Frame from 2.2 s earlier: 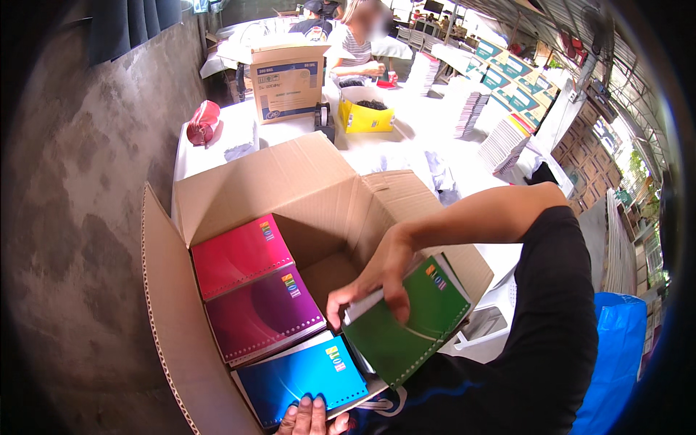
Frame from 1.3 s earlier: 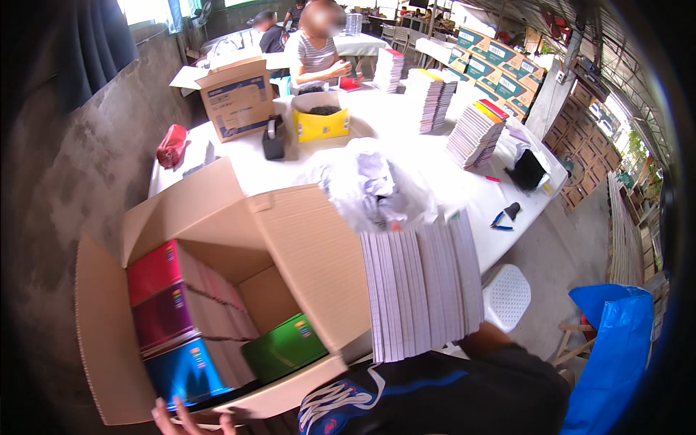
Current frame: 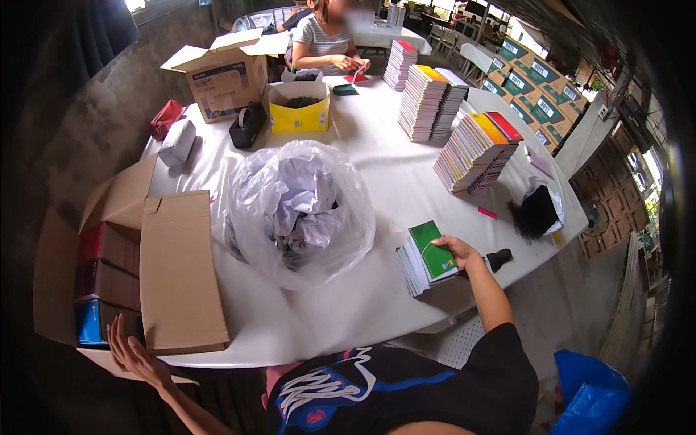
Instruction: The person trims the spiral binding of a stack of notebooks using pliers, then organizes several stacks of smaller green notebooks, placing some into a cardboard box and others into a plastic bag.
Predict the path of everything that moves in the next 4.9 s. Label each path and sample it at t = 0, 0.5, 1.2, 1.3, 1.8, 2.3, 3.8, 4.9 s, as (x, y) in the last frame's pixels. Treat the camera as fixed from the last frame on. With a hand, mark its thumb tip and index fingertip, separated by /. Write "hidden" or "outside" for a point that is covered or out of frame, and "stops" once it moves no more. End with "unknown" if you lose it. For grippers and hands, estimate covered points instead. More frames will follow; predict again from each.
stack of green notebooks: (147, 329) (147, 329) (147, 329) (147, 329) (152, 332) (155, 331) (185, 331) (110, 277)
left hand: (128, 337)/(119, 315) (176, 360)/(128, 343) (126, 361)/(109, 324) (128, 363)/(113, 329) (118, 351)/(114, 332) (125, 358)/(117, 337) (127, 356)/(123, 341) (120, 358)/(115, 339)
right hand: (436, 244)/(427, 239) (404, 198)/(418, 159) (175, 339)/(190, 333) (177, 341)/(192, 340) (164, 347)/(179, 337) (161, 345)/(179, 333) (184, 336)/(194, 339) (101, 273)/(111, 263)

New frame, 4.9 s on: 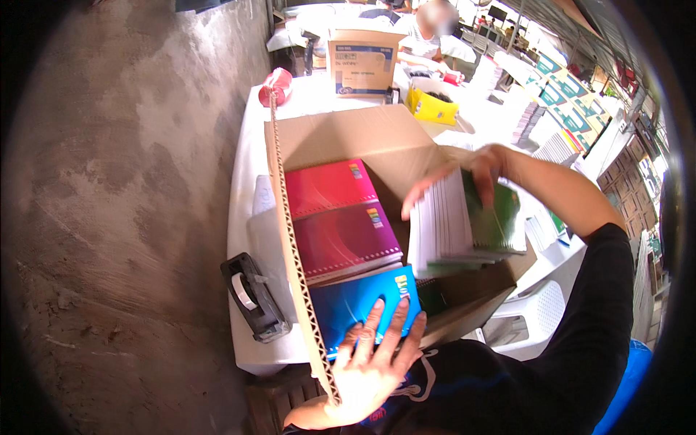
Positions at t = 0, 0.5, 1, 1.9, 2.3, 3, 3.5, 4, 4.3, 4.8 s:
stack of green notebooks: (465, 221) (533, 188) (560, 273) (559, 216) (555, 215) (559, 210) stops
left hand: (412, 348)/(418, 319) (425, 359)/(409, 314) (576, 314)/(571, 267) (551, 206)/(530, 217) (542, 210)/(528, 218) (451, 347)/(456, 320) (424, 349)/(411, 284) (413, 315)/(411, 287) (425, 323)/(408, 293) (433, 337)/(405, 298)
right hand: (495, 208)/(414, 213) (550, 163)/(535, 145) (569, 253)/(542, 244) (565, 193)/(553, 200) (568, 196)/(551, 198) (577, 234)/(578, 198) (445, 260)/(413, 239) (416, 307)/(412, 309) (416, 312)/(407, 315) (414, 314)/(395, 306)

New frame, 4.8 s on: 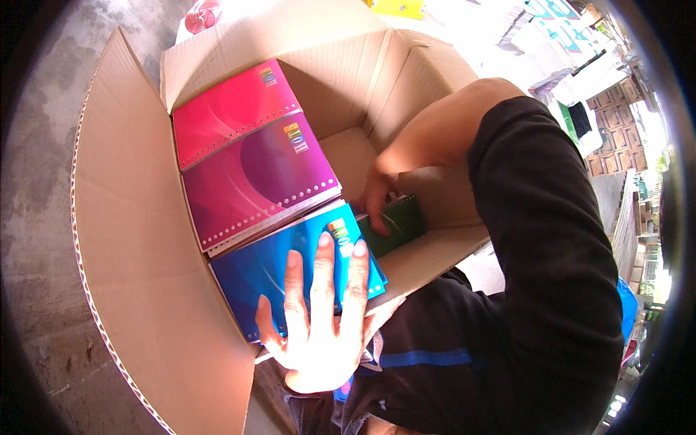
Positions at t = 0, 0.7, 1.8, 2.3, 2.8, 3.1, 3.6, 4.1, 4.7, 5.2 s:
stack of green notebooks: (391, 225) (394, 222) (414, 76) (580, 111) (587, 208) (610, 151) (593, 123) (578, 123) (579, 117) (581, 110)
left hand: (401, 291)/(354, 248) (397, 289)/(358, 246) (407, 290)/(356, 243) (419, 338)/(325, 312) (583, 213)/(556, 166) (565, 128)/(526, 121) (557, 109)/(537, 115) (515, 124)/(515, 129) (526, 113)/(519, 122) (538, 106)/(518, 118)
right hand: (386, 237)/(365, 226) (394, 238)/(355, 238) (386, 80)/(368, 83) (594, 117)/(581, 105) (578, 211)/(565, 196) (601, 137)/(588, 131) (575, 111)/(560, 108) (575, 117)/(557, 112) (576, 110)/(565, 112) (578, 104)/(567, 104)

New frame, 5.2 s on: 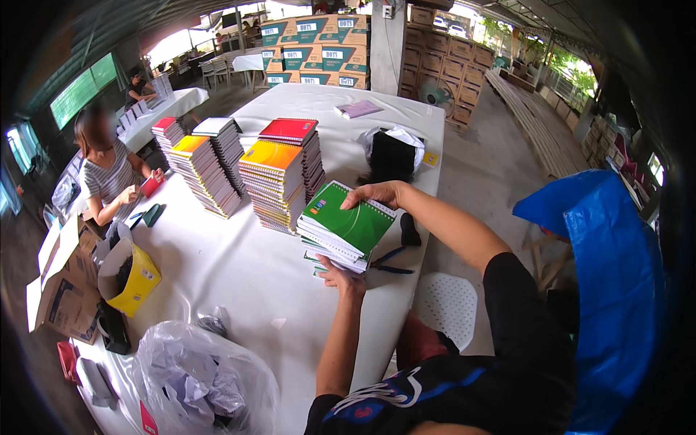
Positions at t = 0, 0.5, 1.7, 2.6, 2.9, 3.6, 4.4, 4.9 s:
stack of green notebooks: (345, 225) (360, 203) stops
blue-handled pliers: (387, 262) (387, 262) (387, 262) (387, 262) (387, 262) (387, 262) (387, 262) (383, 227)
black rubber pad: (410, 229) (410, 229) (410, 229) (410, 229) (410, 229) (410, 229) (410, 229) (406, 208)
left hand: (313, 255)/(320, 272) (319, 287)/(328, 284) (319, 316)/(298, 313) (347, 352)/(322, 356) (345, 346)/(323, 348) (355, 284)/(331, 287) (373, 258)/(341, 272) (407, 226)/(389, 213)
right hand: (342, 204)/(335, 216) (371, 169)/(355, 164) (542, 207)/(542, 198) (565, 205)/(568, 199) (559, 218)/(566, 218) (368, 193)/(360, 177) (362, 169)/(355, 164) (383, 176)/(375, 169)

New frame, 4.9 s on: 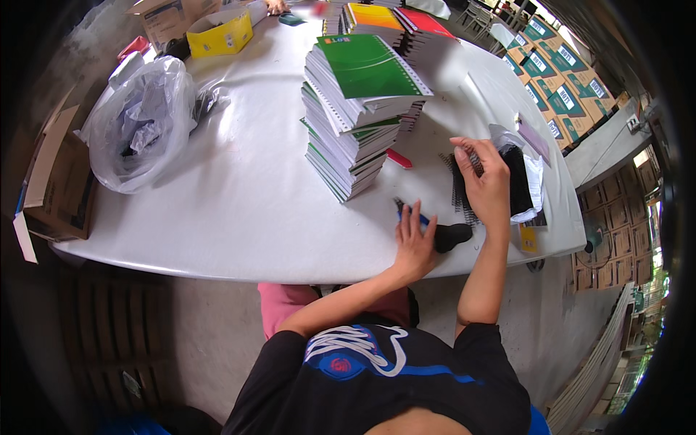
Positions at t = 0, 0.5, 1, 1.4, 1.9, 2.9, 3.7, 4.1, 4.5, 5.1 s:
black rubber pad: (451, 236) (453, 239) (453, 239) (453, 239) (453, 239) (453, 239) (484, 231) (390, 243) (383, 247) (400, 251)
black spiral coil: (474, 161) (430, 72) (390, 176) (360, 244) (398, 240) (396, 247) (401, 262) (396, 268) (417, 273) (388, 248)
green notebook: (368, 67) (378, 61) (459, 46) (331, 240) (336, 240) (339, 242) (347, 251) (352, 250) (350, 249) (345, 239)
left hand: (430, 250)/(434, 215) (384, 154)/(359, 103) (399, 181)/(354, 95) (346, 257)/(339, 223) (372, 244)/(344, 227) (377, 257)/(348, 226) (369, 259)/(341, 241) (370, 256)/(341, 242) (370, 258)/(342, 241) (360, 247)/(333, 222)
right hand: (459, 150)/(461, 135) (404, 73)/(411, 69) (475, 96)/(483, 70) (357, 254)/(351, 231) (397, 244)/(391, 233) (393, 246)/(389, 221) (469, 233)/(478, 216) (393, 258)/(383, 234) (396, 252)/(385, 243) (392, 245)/(370, 238)

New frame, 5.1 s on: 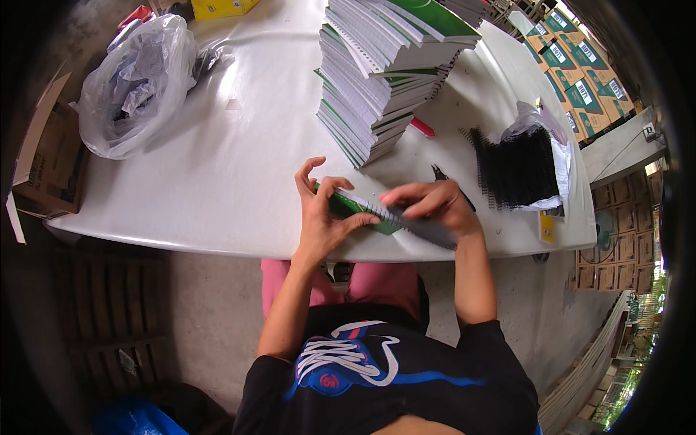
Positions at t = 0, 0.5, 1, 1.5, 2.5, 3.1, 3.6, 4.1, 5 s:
blue-handled pliers: (444, 178) (444, 178) (444, 178) (444, 178) (308, 257) (293, 274) (405, 211) stops
black rubber pad: (424, 227) (398, 224) (362, 214) (442, 137) stops
black spiral coil: (408, 223) (403, 236) (385, 228) (367, 198) (277, 211) (242, 210) (191, 198) stops
green notebook: (359, 210) (351, 214) (362, 221) (359, 212) (273, 219) (240, 218) (221, 206) (212, 192) (212, 196)
green notebook: (433, 17) (433, 17) (433, 17) (433, 17) (433, 17) (433, 17) (433, 17) outside (321, 224)
left hand: (375, 220)/(345, 189) (374, 227)/(329, 181) (376, 231)/(328, 182) (329, 198)/(311, 181) (270, 227)/(203, 238) (240, 230)/(189, 257) (230, 221)/(195, 207) (223, 216)/(205, 199) (367, 230)/(339, 208)
right hand: (413, 220)/(390, 210) (402, 218)/(373, 206) (389, 216)/(360, 197) (451, 168)/(457, 140) (310, 278)/(298, 228) (313, 281)/(293, 255) (425, 197)/(432, 171) (451, 14)/(458, 21) (486, 160)/(504, 144)

